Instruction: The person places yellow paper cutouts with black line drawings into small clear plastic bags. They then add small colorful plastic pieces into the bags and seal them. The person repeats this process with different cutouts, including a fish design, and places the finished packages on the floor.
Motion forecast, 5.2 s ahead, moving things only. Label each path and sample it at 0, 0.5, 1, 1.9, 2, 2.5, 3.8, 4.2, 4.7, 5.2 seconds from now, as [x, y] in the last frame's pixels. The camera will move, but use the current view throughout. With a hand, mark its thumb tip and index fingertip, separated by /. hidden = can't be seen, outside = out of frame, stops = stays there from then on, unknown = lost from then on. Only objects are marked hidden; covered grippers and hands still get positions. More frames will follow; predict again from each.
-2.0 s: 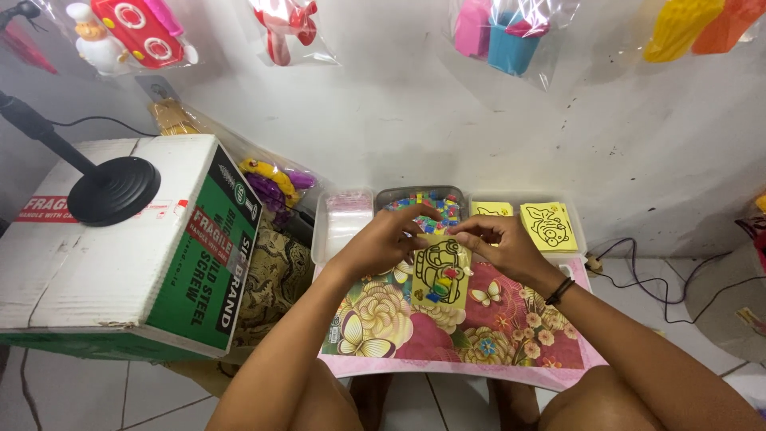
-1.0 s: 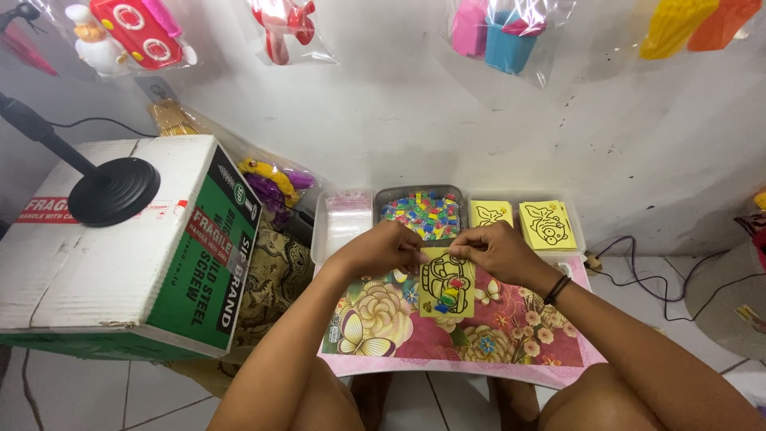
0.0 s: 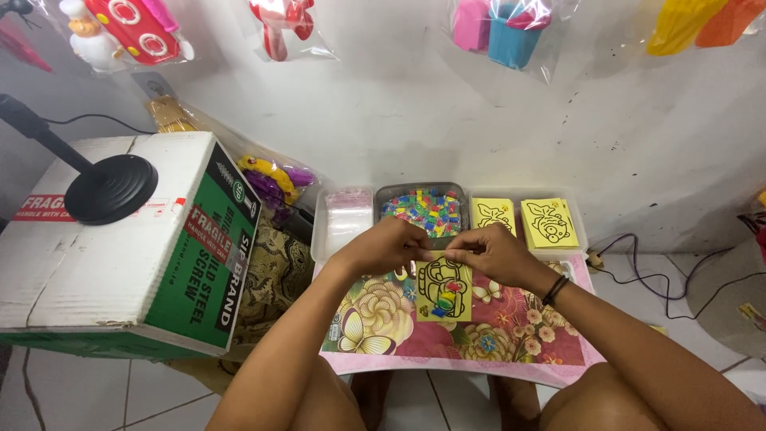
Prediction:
bagged yellow car card with colorful pieces: [444, 287] [437, 282] [443, 283] [440, 275] [443, 271] [441, 248] [540, 230] [642, 315] [659, 379] outside
left hand: [425, 255]/[428, 256] [419, 249]/[422, 251] [417, 254]/[423, 255] [430, 269]/[410, 293] [431, 267]/[412, 294] [427, 244]/[412, 277] [410, 279]/[403, 274] [406, 292]/[404, 290] [319, 299]/[341, 294] [306, 275]/[309, 272]
right hand: [453, 254]/[448, 260] [461, 248]/[460, 258] [458, 247]/[459, 257] [462, 242]/[460, 252] [465, 240]/[462, 250] [468, 234]/[468, 243] [567, 217]/[570, 231] [680, 329]/[671, 321] [689, 389]/[676, 392] outside

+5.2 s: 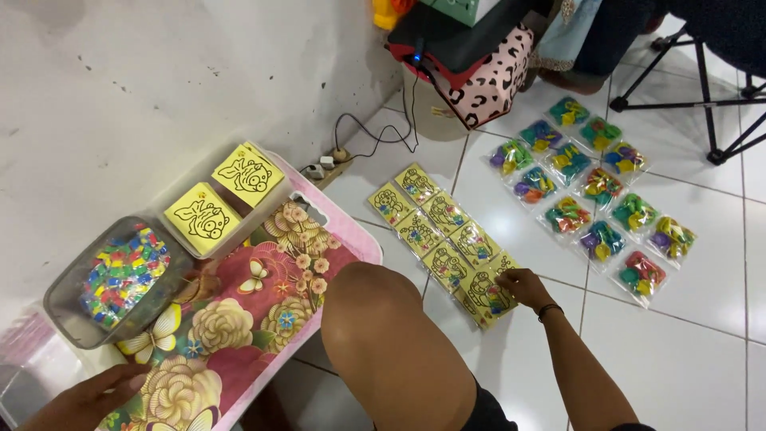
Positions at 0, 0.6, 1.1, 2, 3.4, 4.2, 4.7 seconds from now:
bagged yellow car card with colorful pieces: [492, 289] [484, 311] [485, 318] [485, 320] [497, 328] [486, 321] [487, 321]
left hand: [134, 386]/[143, 376] [143, 352]/[149, 345] [151, 342]/[158, 339] stops
right hand: [497, 280]/[499, 283] [494, 300]/[499, 307] [496, 306]/[502, 301] [473, 334]/[472, 311] [460, 310]/[448, 291] [473, 333]/[484, 314] [472, 338]/[484, 313]

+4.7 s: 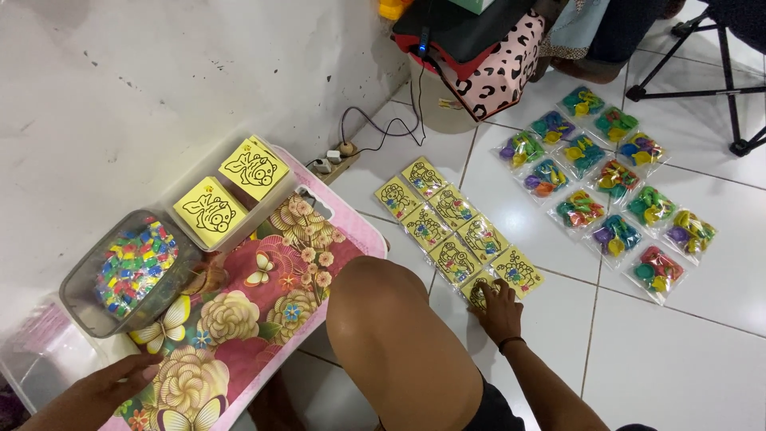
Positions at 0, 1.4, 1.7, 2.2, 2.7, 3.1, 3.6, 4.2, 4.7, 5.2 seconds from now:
left hand: [147, 370]/[155, 368] [146, 370]/[153, 366] [152, 369]/[158, 364] [156, 368]/[167, 361] [125, 328]/[127, 322] [165, 320]/[171, 308] [182, 330]/[180, 315] [150, 349]/[147, 337] [96, 352]/[106, 344] [66, 344]/[78, 334]
right hand: [470, 309]/[479, 283] [468, 308]/[472, 284] [469, 306]/[473, 283] [480, 285]/[482, 263] [314, 221]/[307, 202] [282, 262]/[293, 250] [281, 260]/[292, 261] [254, 281]/[262, 276] [254, 296]/[259, 280] [139, 317]/[75, 287]

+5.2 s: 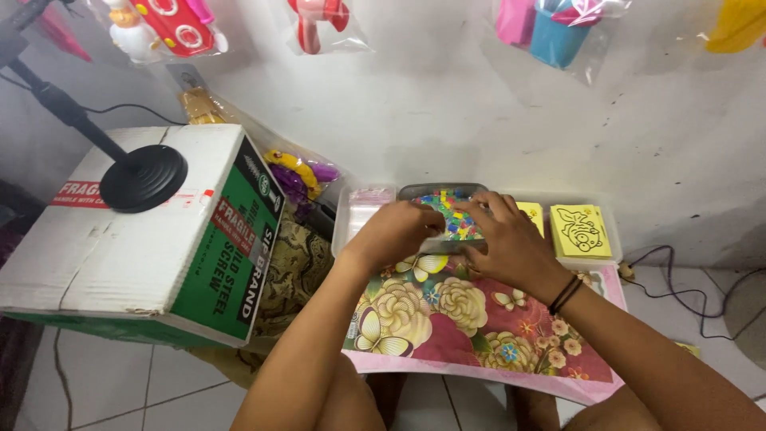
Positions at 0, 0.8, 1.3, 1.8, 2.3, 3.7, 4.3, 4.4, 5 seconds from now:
small clear plastic bag: [440, 230] [534, 227] [534, 251] [528, 246] [528, 250] [545, 244] [649, 225] [677, 220] hidden
left hand: [433, 231]/[438, 231] [434, 226]/[431, 220] [468, 253]/[461, 241] [453, 250]/[447, 251] [453, 249]/[450, 248] [459, 260]/[463, 237] [441, 248]/[442, 240] stops
right hand: [463, 251]/[457, 205] [524, 222]/[525, 208] [503, 236]/[501, 229] [503, 228]/[494, 235] [512, 222]/[500, 221] [487, 272]/[475, 227] [563, 243]/[562, 237] [571, 252]/[572, 241] [559, 246]/[559, 240]

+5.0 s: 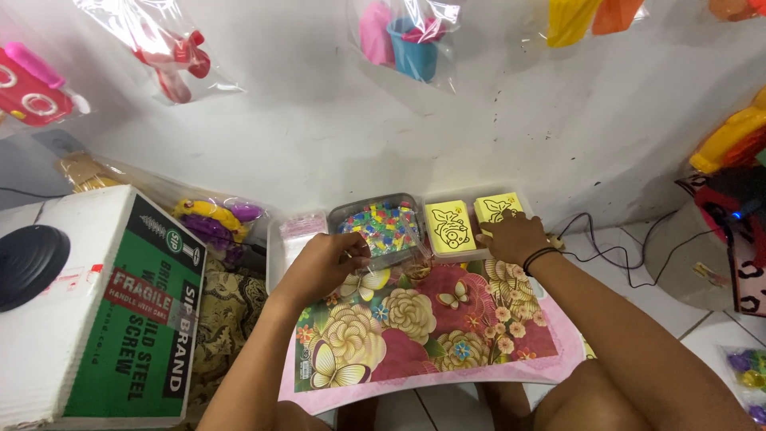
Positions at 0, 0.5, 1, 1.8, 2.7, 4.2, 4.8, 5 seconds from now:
yellow fish drawing card: [500, 215] [500, 215] [501, 218] [502, 218] [422, 227] [424, 229] [437, 226] [435, 231]
right hand: [484, 234]/[485, 227] [478, 229]/[486, 224] [464, 243]/[482, 245] [469, 237]/[479, 250] [444, 249]/[423, 217] [469, 239]/[432, 233] [445, 217]/[440, 204] [442, 216]/[441, 197]

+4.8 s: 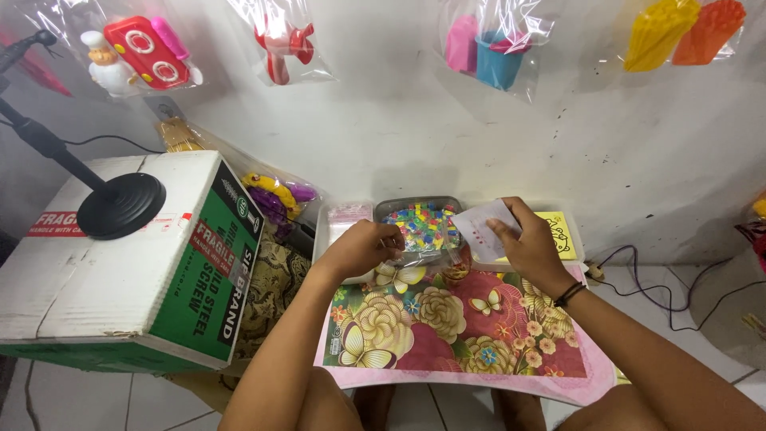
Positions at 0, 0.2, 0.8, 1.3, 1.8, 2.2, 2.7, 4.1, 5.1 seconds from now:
yellow fish drawing card: [486, 230] [485, 233] [483, 236] [480, 249] [478, 256] [473, 266] [469, 268] [461, 239] [445, 237]
left hand: [398, 257]/[397, 250] [396, 255]/[398, 247] [395, 254]/[397, 247] [400, 254]/[406, 250] [404, 257]/[411, 252] [403, 260]/[412, 255] [409, 265]/[415, 259] [420, 256]/[416, 250] [408, 244]/[405, 242]
right hand: [494, 223]/[490, 210] [492, 221]/[494, 203] [487, 230]/[493, 205] [485, 243]/[479, 218] [480, 251]/[473, 213] [474, 261]/[459, 225] [470, 264]/[469, 255] [467, 255]/[457, 264] [480, 234]/[469, 209]

